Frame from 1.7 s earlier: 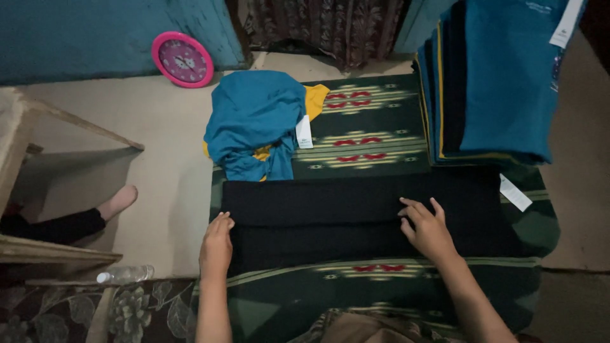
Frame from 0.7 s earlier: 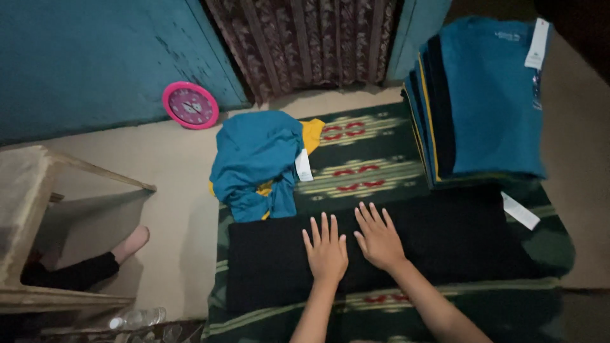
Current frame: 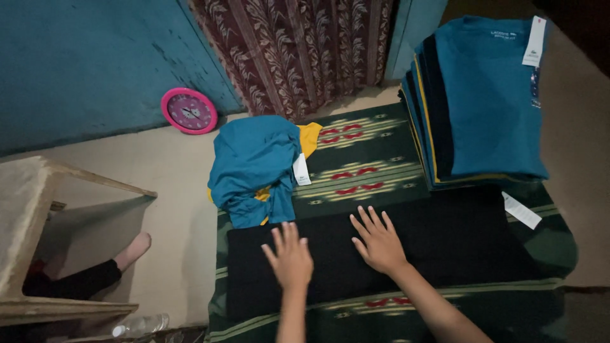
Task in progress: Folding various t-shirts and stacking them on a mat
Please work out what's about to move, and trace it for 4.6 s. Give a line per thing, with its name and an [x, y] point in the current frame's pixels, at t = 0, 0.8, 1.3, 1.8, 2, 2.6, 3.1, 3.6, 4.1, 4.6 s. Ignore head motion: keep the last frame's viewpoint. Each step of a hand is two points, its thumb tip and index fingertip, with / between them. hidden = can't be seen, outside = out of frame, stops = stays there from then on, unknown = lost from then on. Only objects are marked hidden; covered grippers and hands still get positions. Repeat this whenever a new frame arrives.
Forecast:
black t-shirt with white tag: [376, 252] [376, 252] [376, 252] [376, 252] [376, 252] [395, 253] [454, 255] [435, 251] [436, 249] [436, 243]
left hand: [304, 241]/[291, 224] [250, 247]/[232, 240] [251, 268]/[233, 277] [251, 269]/[238, 277] [251, 267]/[239, 275] [245, 267]/[227, 267] [377, 229]/[357, 196] [494, 249]/[489, 202] [471, 261]/[471, 232] [402, 240]/[382, 219]
right hand: [355, 240]/[355, 216] [356, 237]/[355, 214] [337, 241]/[334, 217] [279, 277]/[271, 250] [279, 276]/[271, 250] [299, 280]/[287, 255] [387, 230]/[380, 213] [492, 236]/[492, 222] [502, 229]/[509, 219] [504, 226]/[509, 220]

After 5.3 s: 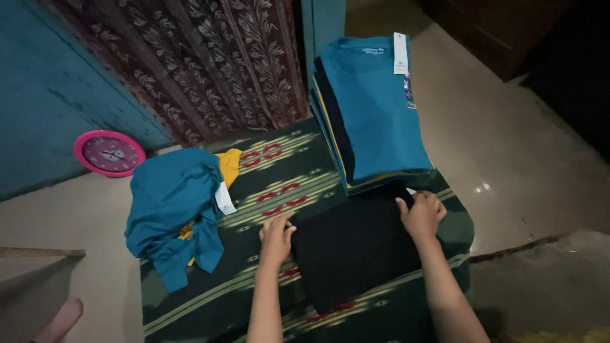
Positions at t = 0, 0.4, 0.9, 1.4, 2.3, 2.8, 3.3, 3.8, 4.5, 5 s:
black t-shirt with white tag: [355, 248] [349, 251] [279, 257] [279, 256] [279, 256] [279, 256] [279, 256] [279, 256] [279, 256] [290, 263]
left hand: [294, 228]/[293, 215] [287, 235]/[290, 219] [225, 233]/[217, 219] [248, 246]/[238, 233] [247, 247]/[242, 233] [268, 264]/[253, 247] [254, 292]/[235, 274] [237, 306]/[220, 292] [254, 303]/[233, 294] [242, 293]/[232, 292]
right hand: [399, 200]/[414, 198] [397, 200]/[408, 199] [328, 211]/[340, 207] [287, 224]/[280, 208] [307, 216]/[312, 196] [275, 273]/[266, 248] [323, 261]/[321, 233] [309, 256]/[306, 233] [232, 245]/[233, 234] [258, 229]/[256, 219]

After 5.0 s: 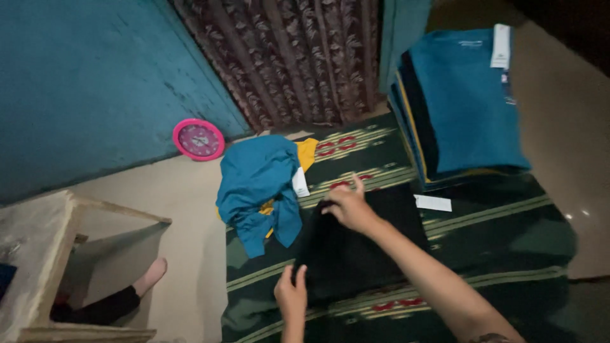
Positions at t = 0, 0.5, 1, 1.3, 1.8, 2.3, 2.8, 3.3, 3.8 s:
black t-shirt with white tag: [362, 243] [382, 148] [365, 225] stops
left hand: [305, 267]/[295, 266] [304, 168]/[310, 156] [339, 296]/[346, 288] [339, 303]/[347, 299] [356, 241]/[348, 222] [346, 200]/[329, 187] [341, 201]/[327, 187] [339, 199]/[326, 186] [328, 199]/[312, 193]
right hand: [328, 210]/[327, 201] [413, 114]/[415, 109] [435, 274]/[419, 265] [438, 280]/[425, 273] [375, 230]/[378, 211] [360, 189]/[379, 169] [364, 166]/[372, 155] [387, 181]/[373, 183] [369, 187]/[389, 179]

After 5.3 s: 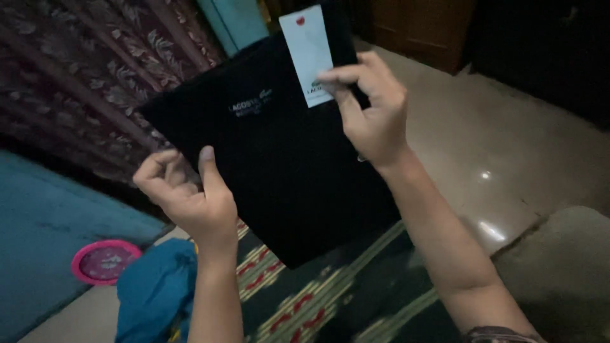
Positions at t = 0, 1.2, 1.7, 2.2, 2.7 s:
black t-shirt with white tag: [286, 143] [323, 157] stops
left hand: [201, 151]/[177, 156] [268, 132]/[249, 128] [308, 104]/[295, 97] [323, 167]/[305, 154] [236, 276]/[219, 266]
right hand: [322, 79]/[318, 80] [325, 101]/[318, 93] [320, 110]/[319, 94] [333, 162]/[336, 137] [336, 151]/[335, 133]

